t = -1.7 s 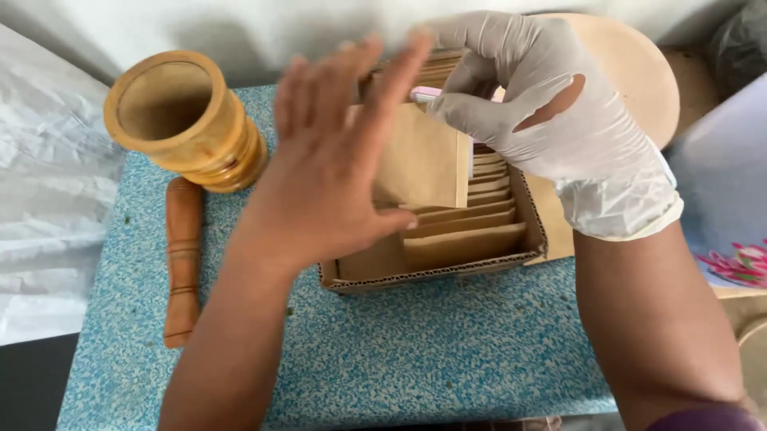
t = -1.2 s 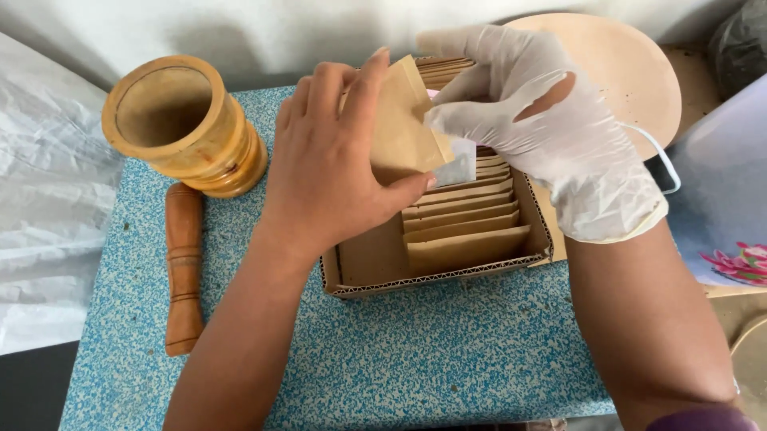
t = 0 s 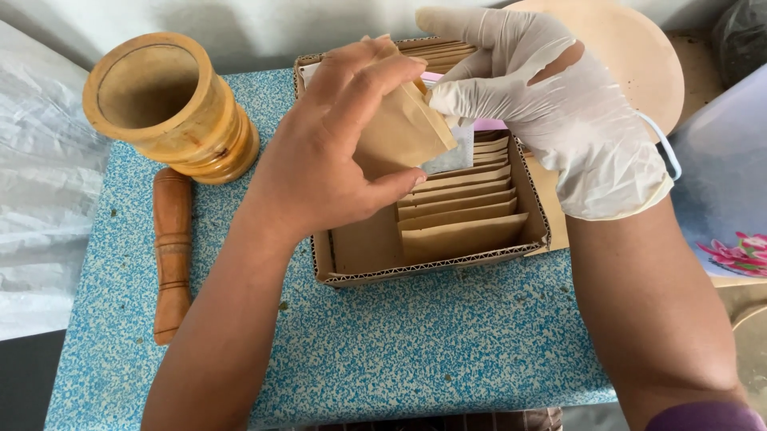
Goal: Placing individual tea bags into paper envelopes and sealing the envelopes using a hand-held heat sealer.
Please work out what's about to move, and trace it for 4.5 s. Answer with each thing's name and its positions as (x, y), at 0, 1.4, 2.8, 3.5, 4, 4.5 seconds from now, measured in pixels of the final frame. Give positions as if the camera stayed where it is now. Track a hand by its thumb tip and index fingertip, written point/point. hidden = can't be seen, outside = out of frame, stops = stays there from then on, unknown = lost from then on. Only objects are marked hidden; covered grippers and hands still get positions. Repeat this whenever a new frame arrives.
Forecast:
brown paper envelope: (395, 125) (400, 128) (395, 103) (388, 96) stops
left hand: (417, 175)/(415, 66) (423, 181)/(413, 76) (402, 157)/(374, 38) (410, 149)/(368, 35) (414, 159)/(367, 37) (412, 160)/(368, 41)
right hand: (427, 88)/(417, 21) (446, 104)/(414, 40) (433, 90)/(434, 14) (419, 99)/outside (423, 98)/outside (418, 84)/outside

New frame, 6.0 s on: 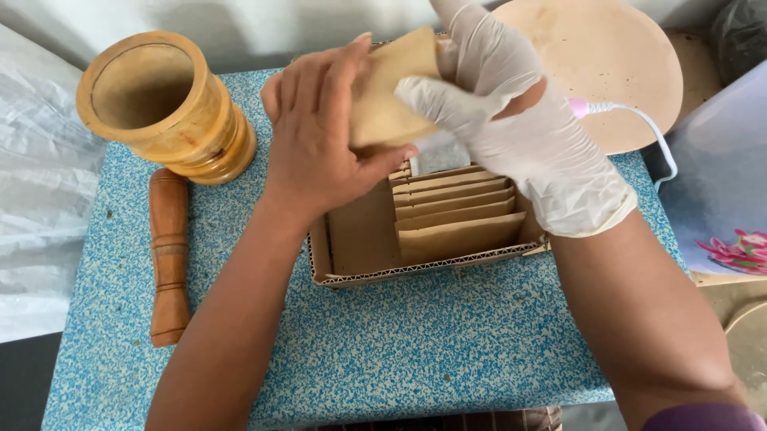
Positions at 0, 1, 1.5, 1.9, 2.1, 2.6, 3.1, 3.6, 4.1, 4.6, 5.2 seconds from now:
brown paper envelope: (388, 93) (378, 100) (378, 107) (381, 115) (380, 120) (378, 115) (376, 118) (375, 120) (375, 121) (375, 121) (379, 138)
white tea bag: (439, 146) (439, 146) (439, 146) (439, 146) (439, 146) (439, 146) (439, 146) (437, 133) (430, 137) (433, 129) (442, 63)
left hand: (421, 152)/(364, 45) (397, 145)/(347, 37) (413, 147)/(367, 46) (416, 165)/(376, 55) (420, 160)/(375, 68) (417, 166)/(370, 60) (418, 169)/(369, 77) (418, 173)/(368, 80) (419, 174)/(369, 81) (418, 175)/(368, 79) (420, 199)/(370, 101)
right hand: (400, 87)/(395, 5) (426, 104)/outside (431, 105)/(378, 53) (428, 106)/outside (430, 103)/outside (449, 108)/(393, 20) (454, 108)/(424, 60) (428, 142)/(418, 79) (419, 136)/(405, 90) (443, 127)/(421, 53) (449, 37)/(470, 39)

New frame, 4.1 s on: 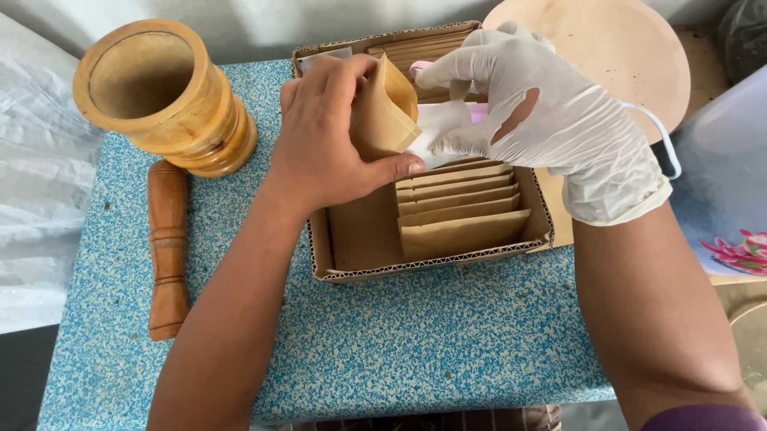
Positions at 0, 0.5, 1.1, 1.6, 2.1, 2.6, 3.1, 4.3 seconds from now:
brown paper envelope: (381, 114) (381, 114) (385, 131) (377, 118) (380, 127) (381, 128) (383, 128) (384, 120)
white tea bag: (441, 129) (444, 122) (461, 50) (440, 52) (423, 53) (418, 55) (419, 56) (407, 91)
left hand: (425, 169)/(376, 72) (424, 170)/(374, 71) (426, 195)/(376, 93) (424, 170)/(366, 75) (427, 183)/(369, 86) (428, 181)/(371, 85) stops
right hand: (426, 129)/(412, 83) (450, 121)/(429, 44) (460, 28)/(482, 30) (441, 86)/(455, 51) (414, 72)/(423, 43) (406, 76)/(415, 29) (414, 84)/(417, 47) (433, 80)/(411, 60)

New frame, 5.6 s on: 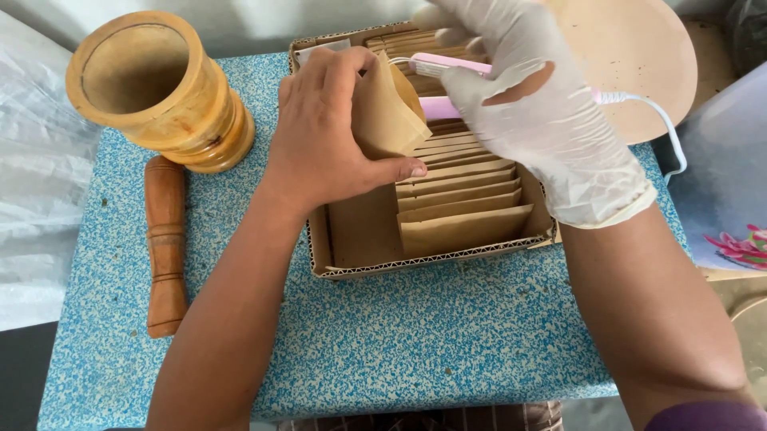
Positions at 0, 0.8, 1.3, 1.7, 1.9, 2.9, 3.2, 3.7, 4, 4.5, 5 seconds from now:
brown paper envelope: (385, 115) (384, 116) (384, 116) (384, 116) (382, 115) (377, 106) (381, 102) (383, 96) stops
left hand: (426, 172)/(371, 71) (423, 174)/(370, 73) (425, 171)/(370, 76) (424, 168)/(369, 75) (427, 166)/(368, 75) (426, 157)/(363, 66) (430, 165)/(362, 59) (426, 159)/(365, 54) (427, 161)/(366, 53) (426, 161)/(363, 56) (427, 159)/(357, 63)
right hand: (425, 60)/(413, 29) (461, 102)/(377, 14) (452, 99)/outside (441, 102)/(384, 8) (444, 117)/(381, 3) (426, 121)/(372, 7) (429, 100)/(389, 48) (426, 95)/(410, 73) (425, 84)/(434, 52) (424, 96)/outside (424, 80)/(448, 67)

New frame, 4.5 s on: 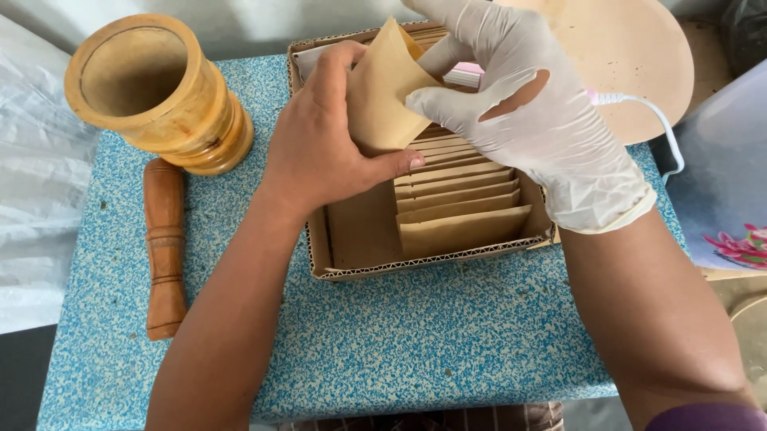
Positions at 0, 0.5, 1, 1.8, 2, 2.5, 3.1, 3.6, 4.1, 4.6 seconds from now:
brown paper envelope: (387, 93) (384, 91) (406, 91) (431, 134) (430, 138) (432, 141) (433, 134) (396, 121) (383, 103) (387, 113)
pink hand-held heat sealer: (472, 78) (472, 78) (472, 78) (472, 78) (472, 78) (517, 86) (511, 60) (497, 16) (461, 48) (456, 60)
left hand: (425, 161)/(362, 57) (426, 159)/(356, 64) (407, 128)/(366, 53) (407, 149)/(387, 85) (410, 158)/(386, 96) (418, 152)/(383, 75) (392, 111)/(372, 67) (362, 91)/(361, 106) (343, 71)/(345, 79) (350, 76)/(350, 86)
right hand: (423, 96)/outside (423, 80)/(446, 67) (464, 49)/(475, 65) (477, 74)/(463, 79) (462, 80)/(438, 30) (521, 92)/(465, 54) (509, 79)/(472, 38) (505, 32)/outside (469, 65)/outside (462, 75)/outside

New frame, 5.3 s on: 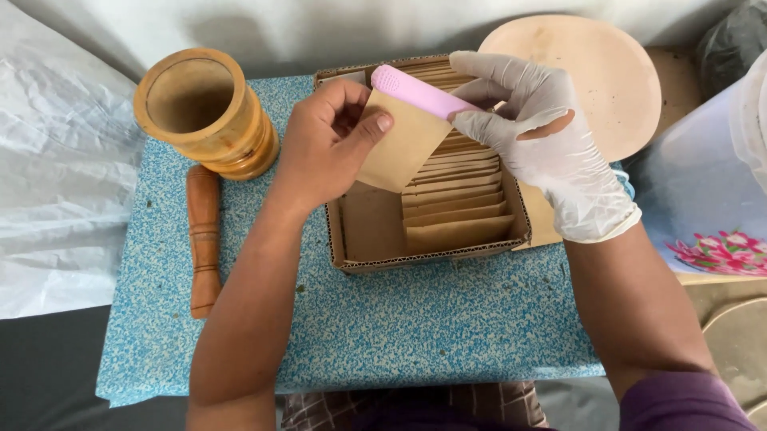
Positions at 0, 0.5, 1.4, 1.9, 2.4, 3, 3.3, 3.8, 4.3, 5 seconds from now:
brown paper envelope: (400, 141) (406, 137) (397, 128) (397, 129) (393, 122) (393, 122) (392, 94) (393, 94) (387, 92) (402, 93)
pink hand-held heat sealer: (448, 107) (453, 100) (440, 90) (421, 94) (423, 93) (425, 94) (429, 67) stops
left hand: (388, 117)/(376, 118) (393, 114)/(387, 120) (405, 108)/(398, 47) (403, 109)/(405, 77) (391, 96)/(393, 52) (380, 96)/(380, 47) (387, 103)/(373, 59) (424, 140)/(337, 28) (424, 131)/(412, 76) (432, 154)/(385, 59)
right hand: (455, 116)/(455, 62) (458, 116)/(458, 61) (444, 104)/(438, 55) (428, 93)/(403, 92) (434, 90)/(432, 119) (439, 91)/(428, 110) (443, 69)/(432, 97) (446, 71)/(444, 114) (435, 65)/(448, 116) (442, 66)/(444, 111)

